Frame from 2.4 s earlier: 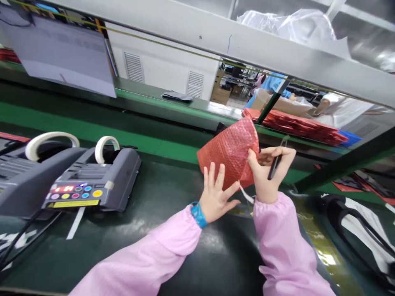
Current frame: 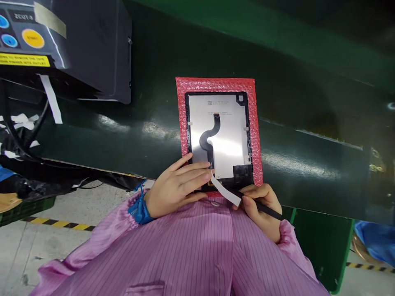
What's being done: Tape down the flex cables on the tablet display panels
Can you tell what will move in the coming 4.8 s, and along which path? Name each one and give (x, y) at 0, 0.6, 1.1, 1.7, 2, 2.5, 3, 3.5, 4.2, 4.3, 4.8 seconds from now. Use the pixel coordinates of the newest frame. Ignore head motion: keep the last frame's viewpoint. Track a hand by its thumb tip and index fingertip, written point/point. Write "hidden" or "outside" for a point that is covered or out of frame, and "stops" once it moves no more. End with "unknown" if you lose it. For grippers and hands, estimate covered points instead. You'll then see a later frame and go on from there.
black tweezers: (264, 209) (258, 208) (256, 206) (255, 206) (255, 206) (275, 171) (227, 137) (223, 135) (223, 134) (223, 134) (231, 100)
white tape strip: (225, 192) (229, 186) (230, 188) (229, 189) (231, 203) (247, 174) (212, 145) (207, 150) (208, 149) (209, 148) outside
left hand: (207, 197)/(214, 173) (209, 193)/(216, 171) (210, 193)/(219, 172) (210, 194)/(217, 171) (206, 192)/(222, 184) (211, 193)/(233, 179) (178, 163)/(195, 155) (182, 165)/(197, 158) (185, 167)/(203, 159) (191, 168)/(204, 158) (202, 180)/(211, 170)
right hand: (241, 198)/(248, 200) (238, 195)/(244, 201) (236, 195)/(242, 200) (235, 195)/(241, 199) (235, 195)/(240, 199) (233, 188)/(267, 190) (200, 150)/(224, 145) (197, 151)/(221, 142) (198, 147)/(221, 142) (197, 147)/(221, 143) (210, 105)/(230, 98)

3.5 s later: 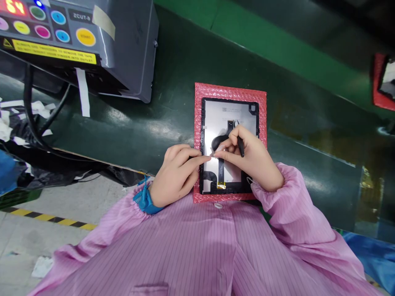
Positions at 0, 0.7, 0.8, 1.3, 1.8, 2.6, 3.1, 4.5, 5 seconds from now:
tablet display panel: (230, 146) (230, 146) (230, 146) (230, 146) (233, 137) outside outside stops
red bubble wrap bag: (230, 143) (230, 143) (230, 143) (230, 143) (236, 138) outside outside stops
tablet display panel: (388, 79) (388, 79) (388, 79) (388, 79) (388, 79) (388, 79) outside (267, 77) (277, 80)
red bubble wrap bag: (384, 82) (384, 82) (384, 82) (384, 82) (384, 82) (384, 82) (375, 43) (246, 90) (260, 97)
black tweezers: (239, 141) (239, 140) (238, 140) (248, 110) (317, 147) (274, 101) hidden (290, 108) (320, 102)
white tape strip: (214, 154) (214, 152) (215, 152) outside stops
left hand: (195, 166)/(211, 160) (197, 168)/(215, 162) (203, 169)/(216, 161) (212, 182)/(222, 173) (215, 188)/(237, 181) (280, 17)/outside (265, 74)/(273, 63) (241, 84)/(232, 77) (241, 72)/(232, 80)
right hand: (213, 153)/(235, 148) (213, 150)/(236, 147) (213, 150)/(235, 148) (227, 112)/(247, 107) (307, 140)/(315, 139) (274, 96)/(276, 93) (362, 67)/(356, 61) (276, 98)/(278, 112) (298, 95)/(307, 110)

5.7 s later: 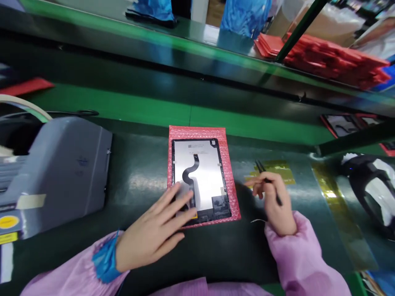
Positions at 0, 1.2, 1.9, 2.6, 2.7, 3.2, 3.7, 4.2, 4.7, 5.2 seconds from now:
black tweezers: (270, 183) (288, 189) (285, 191) (285, 199) (280, 200) (267, 199) (242, 215) (232, 217) stops
white tape strip: (6, 262) (6, 262) (6, 262) (32, 267) (100, 268) (183, 236) (179, 240) (175, 234) (172, 236) (173, 238)
small yellow tape piece: hidden (252, 183) (248, 183) (246, 185) (242, 190) (241, 188) (208, 210) (201, 211) stops
left hand: (177, 224)/(196, 208) (184, 225)/(203, 215) (172, 228)/(191, 216) (57, 274)/(106, 268) (105, 279)/(145, 263) (183, 240)/(195, 215) (185, 226)/(202, 211) (187, 224)/(202, 208) (188, 224)/(202, 209) (188, 224)/(202, 212)
right hand: (260, 182)/(254, 181) (267, 180)/(272, 187) (271, 184)/(276, 191) (266, 191)/(275, 197) (264, 193)/(271, 198) (254, 194)/(261, 200) (225, 208)/(231, 217) (213, 213)/(220, 219) stops

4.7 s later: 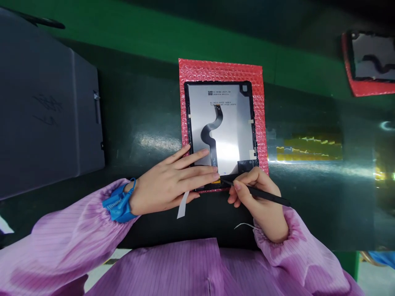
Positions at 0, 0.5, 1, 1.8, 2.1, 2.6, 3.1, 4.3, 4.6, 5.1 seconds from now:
tablet display panel: (373, 57) (373, 57) (373, 57) (373, 57) (373, 57) (373, 57) (373, 57) (288, 26) outside hidden
red bubble wrap bag: (370, 64) (370, 64) (370, 64) (370, 64) (370, 64) (370, 64) (370, 64) (292, 28) outside hidden
black tweezers: (258, 192) (258, 192) (258, 192) (269, 234) (314, 190) (290, 171) (231, 135) (295, 56) outside hidden
white tape strip: (183, 205) (184, 206) (190, 207) (230, 240) (213, 216) (249, 190) (204, 152) (202, 137) hidden hidden
left hand: (201, 191)/(219, 178) (200, 191)/(218, 181) (199, 191)/(218, 183) (228, 231)/(231, 220) (219, 202)/(229, 177) (208, 190)/(221, 176) (205, 181)/(215, 172) (203, 183)/(221, 176) (197, 144)/(224, 124) (353, 111)/(358, 64)
right hand: (231, 185)/(240, 190) (232, 184)/(241, 190) (231, 183)/(240, 190) (227, 239)/(236, 255) (251, 204)/(300, 212) (239, 191)/(282, 199) (200, 145)/(228, 141) (290, 59)/(288, 60) (309, 22)/outside unknown

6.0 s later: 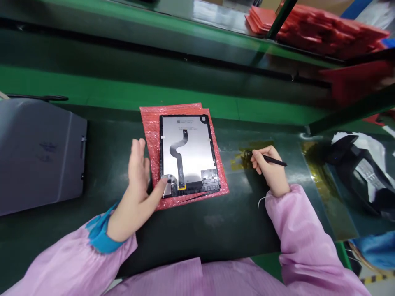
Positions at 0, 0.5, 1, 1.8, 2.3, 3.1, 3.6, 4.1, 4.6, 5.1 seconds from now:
black tweezers: (268, 159) (268, 158) (217, 198) (211, 198) (211, 198) (211, 197) (220, 195) (221, 198) (202, 191) (189, 148)
white tape strip: outside outside outside outside outside outside outside (60, 223) (153, 194) (159, 151)
small yellow tape piece: (242, 156) (236, 158) (183, 188) stops
left hand: (164, 177)/(134, 140) (172, 198)/(186, 170) (171, 204)/(186, 183) (173, 203)/(187, 180) (172, 204)/(183, 189) (173, 204)/(185, 191) (170, 202)/(186, 189) unknown
right hand: (252, 150)/(258, 155) (254, 149)/(259, 157) (201, 188)/(206, 197) (192, 190)/(198, 196) (192, 189)/(199, 196) (191, 189)/(198, 195) (206, 184)/(212, 192) (209, 189)/(214, 195) (168, 195)/(193, 193) (165, 155)/(184, 150)

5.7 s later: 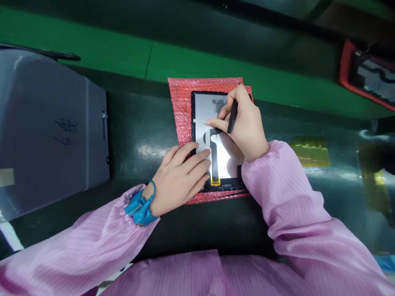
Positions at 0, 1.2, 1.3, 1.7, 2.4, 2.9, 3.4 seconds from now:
red bubble wrap bag: (225, 144) (204, 72) (188, 42) outside stops
tablet display panel: (222, 141) (198, 64) (179, 35) outside stops
red bubble wrap bag: (211, 137) (187, 58) (168, 22) outside stops
tablet display panel: (374, 78) (366, 70) (367, 69) (335, 39) (222, 132) stops
red bubble wrap bag: (368, 78) (360, 69) (361, 69) (310, 48) (220, 144) stops
black tweezers: (233, 113) (329, 82) (330, 81) outside (326, 164) (321, 162) (308, 176)
white tape strip: (207, 140) outside stops
left hand: (208, 173)/(210, 163) (200, 125)/(211, 109) (196, 94)/(200, 73) (222, 68)/(243, 89) (192, 155)/(195, 131) (198, 181)/(202, 146) (197, 184)/(215, 171)
right hand: (205, 122)/(229, 113) (332, 77)/(336, 74) (338, 75)/(341, 70) (376, 60)/outside (314, 150)/(305, 154) (295, 147)/(302, 156) (284, 159)/(293, 172)

